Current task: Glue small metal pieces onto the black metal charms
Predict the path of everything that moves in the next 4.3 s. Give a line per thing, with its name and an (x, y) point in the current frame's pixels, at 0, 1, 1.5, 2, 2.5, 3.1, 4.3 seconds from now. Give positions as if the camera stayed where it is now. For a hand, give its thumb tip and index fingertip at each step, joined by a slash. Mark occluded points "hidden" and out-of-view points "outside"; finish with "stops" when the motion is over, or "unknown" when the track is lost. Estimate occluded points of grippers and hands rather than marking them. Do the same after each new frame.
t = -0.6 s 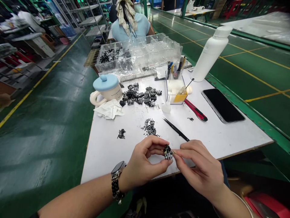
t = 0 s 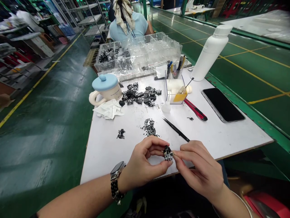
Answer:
black and silver metal charm: (168, 154) (168, 153) (168, 154) (170, 158) (172, 164) (175, 169) (175, 171)
left hand: (172, 165)/(169, 146) (173, 164)/(170, 146) (173, 166)/(169, 147) (174, 171)/(170, 150) (174, 180)/(173, 155) (179, 182)/(175, 158) (176, 186)/(171, 163)
right hand: (179, 156)/(174, 154) (180, 158)/(174, 156) (180, 161)/(174, 159) (181, 161)/(175, 162) (183, 168)/(177, 171) (180, 167)/(183, 173) (179, 172)/(182, 171)

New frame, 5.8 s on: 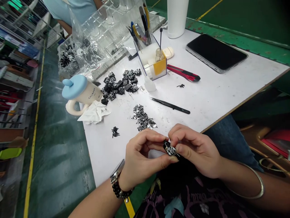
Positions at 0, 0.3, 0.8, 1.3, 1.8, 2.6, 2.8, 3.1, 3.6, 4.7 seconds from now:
black and silver metal charm: (170, 149) (172, 152) (172, 151) (171, 152) (171, 151) (173, 153) (174, 154) (174, 155) stops
left hand: (177, 163)/(167, 142) (178, 166)/(170, 143) (179, 165)/(169, 143) (179, 164)/(170, 143) (177, 164)/(169, 142) (179, 167)/(172, 144) (181, 168)/(174, 145) (179, 168)/(174, 147) stops
right hand: (175, 146)/(174, 149) (176, 145)/(174, 150) (176, 146)/(178, 151) (177, 147)/(181, 152) (178, 147)/(181, 154) (182, 151)/(181, 156) (183, 152)/(181, 157) (183, 154)/(181, 157) (185, 153)/(182, 157) (184, 158)/(181, 159)

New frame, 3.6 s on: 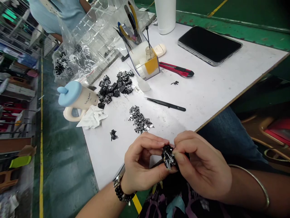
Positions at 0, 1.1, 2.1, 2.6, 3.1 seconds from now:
black and silver metal charm: (169, 157) (168, 157) (166, 149) (168, 150) (166, 146)
left hand: (175, 169)/(166, 147) (175, 169)/(167, 149) (175, 161)/(164, 144) (177, 165)/(166, 144) (173, 158)/(166, 136)
right hand: (179, 153)/(175, 158) (179, 159)/(175, 160) (173, 147)/(176, 153) (177, 153)/(177, 159) (180, 159)/(170, 155)

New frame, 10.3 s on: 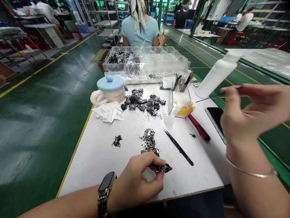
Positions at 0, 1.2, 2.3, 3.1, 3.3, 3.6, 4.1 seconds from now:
black and silver metal charm: (164, 168) (170, 177) (169, 173) outside outside outside (174, 213)
thin black glue applicator stick: (237, 88) (193, 99) stops
left hand: (160, 175)/(165, 169) (171, 178)/(166, 169) (169, 179)/(164, 171) outside outside/(183, 215) outside/(182, 211) outside/(178, 198)
right hand: (222, 90)/(228, 84) (172, 183)/(179, 163) (182, 176)/(174, 147) (120, 145)/(118, 146) (120, 147)/(118, 147) (120, 147)/(120, 147) (158, 148)/(160, 147)

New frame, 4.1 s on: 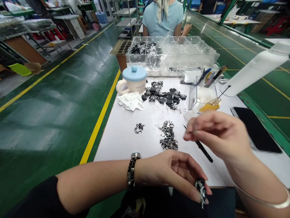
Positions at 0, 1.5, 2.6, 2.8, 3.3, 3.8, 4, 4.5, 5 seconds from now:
black and silver metal charm: (202, 191) (206, 193) (207, 196) (205, 188) (205, 189) (204, 185) (204, 184) (193, 160) (195, 162)
small dark metal piece: (194, 130) (211, 190) hidden hidden hidden hidden hidden hidden hidden
tiny thin metal piece: hidden hidden hidden hidden hidden hidden (213, 133) (218, 151) (203, 166)
left hand: (202, 205)/(204, 181) (203, 208)/(211, 188) (206, 201)/(217, 191) (202, 192)/(213, 185) (204, 194)/(211, 184) (203, 189)/(210, 179) (204, 190)/(211, 180) (196, 165)/(198, 156) (197, 167)/(198, 155)
right hand: (188, 134)/(193, 133) (210, 194)/(215, 190) (231, 180)/(217, 166) (226, 139)/(225, 138) (218, 134)/(218, 136) (217, 138)/(217, 138) (218, 137)/(216, 139) (226, 153)/(221, 153) (212, 168)/(205, 168)

